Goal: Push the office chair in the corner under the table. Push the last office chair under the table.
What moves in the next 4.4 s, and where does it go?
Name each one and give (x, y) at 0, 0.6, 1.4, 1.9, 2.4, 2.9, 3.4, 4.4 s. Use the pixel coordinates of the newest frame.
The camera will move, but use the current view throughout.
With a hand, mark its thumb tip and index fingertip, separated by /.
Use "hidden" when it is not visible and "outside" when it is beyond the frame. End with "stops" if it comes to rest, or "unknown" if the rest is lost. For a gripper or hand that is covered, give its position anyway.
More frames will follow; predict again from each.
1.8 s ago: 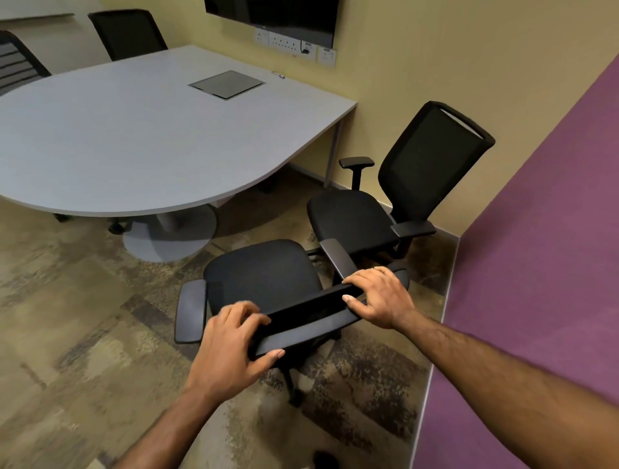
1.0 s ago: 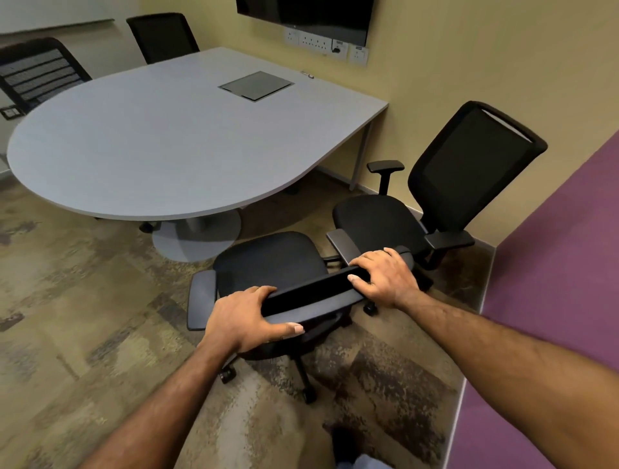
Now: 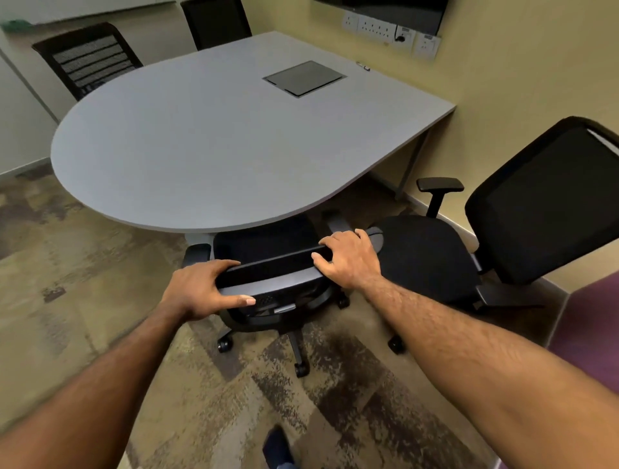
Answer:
black office chair with gray top rail: (279, 288) (252, 254) (262, 231) (272, 219) (280, 212) (286, 214) (290, 216) (255, 236)
left hand: (254, 295)/(241, 258) (231, 250)/(223, 221) (238, 222)/(231, 202) (254, 201)/(244, 186) (269, 196)/(255, 182) (279, 195)/(264, 188) (273, 204)/(259, 183) (404, 288)/(386, 257)
right hand: (314, 252)/(324, 244) (289, 216)/(300, 212) (292, 196)/(303, 197) (304, 178)/(310, 182) (316, 169)/(316, 174) (322, 169)/(330, 163) (344, 200)/(355, 178) (494, 310)/(507, 293)

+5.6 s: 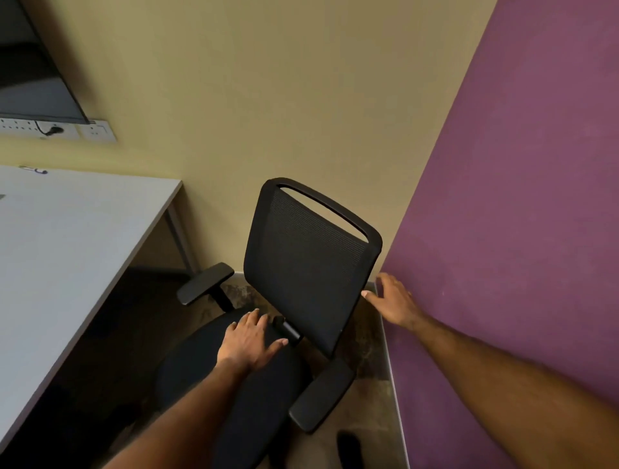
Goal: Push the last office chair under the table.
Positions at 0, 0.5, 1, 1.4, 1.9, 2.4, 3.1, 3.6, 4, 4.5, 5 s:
black mesh-back office chair: (285, 314) (279, 316) (282, 313) (287, 333) (288, 356) (276, 364) (263, 342) (235, 327) (222, 320) (202, 311) (191, 299)
left hand: (286, 336)/(266, 310) (335, 253)/(313, 242) (388, 257)/(366, 251) (402, 305)/(374, 298) (402, 361)/(369, 320) (376, 398)/(330, 340) (339, 352)/(303, 306) (275, 325)/(230, 308) (239, 312)/(200, 311) (232, 277)/(188, 285) (215, 243)/(174, 261)
right hand: (363, 292)/(376, 278) (354, 209)/(354, 222) (352, 221)/(355, 230) (364, 258)/(369, 244) (360, 274)/(368, 251) (341, 299)/(351, 302) (314, 264)/(325, 275) (294, 264)/(295, 264) (267, 252)/(272, 254) (248, 224)/(252, 223) (219, 204)/(223, 197)

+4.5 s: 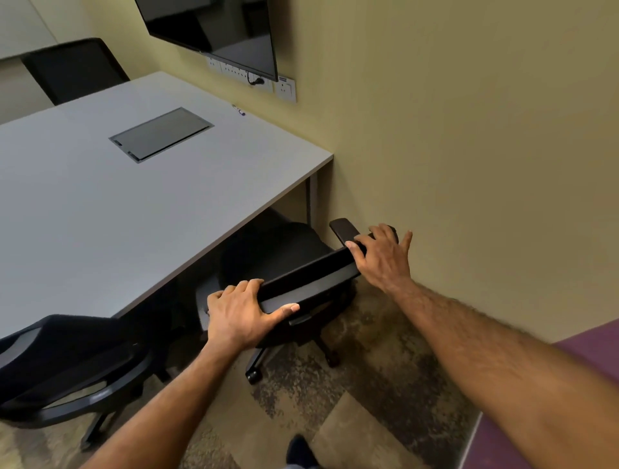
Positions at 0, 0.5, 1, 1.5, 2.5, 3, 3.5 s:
black mesh-back office chair: (290, 285) (285, 250) (299, 225) (299, 213) (277, 199) (275, 205) (274, 210)
left hand: (293, 300)/(260, 278) (301, 252)/(265, 245) (309, 218)/(271, 214) (293, 204)/(259, 201) (262, 190)/(234, 187) (259, 190)/(230, 193) (267, 216)/(234, 197)
right hand: (351, 243)/(359, 241) (337, 203)/(348, 195) (326, 177)/(330, 171) (313, 173)/(309, 162) (292, 170)/(290, 154) (291, 171)/(290, 155) (286, 183)/(288, 167)

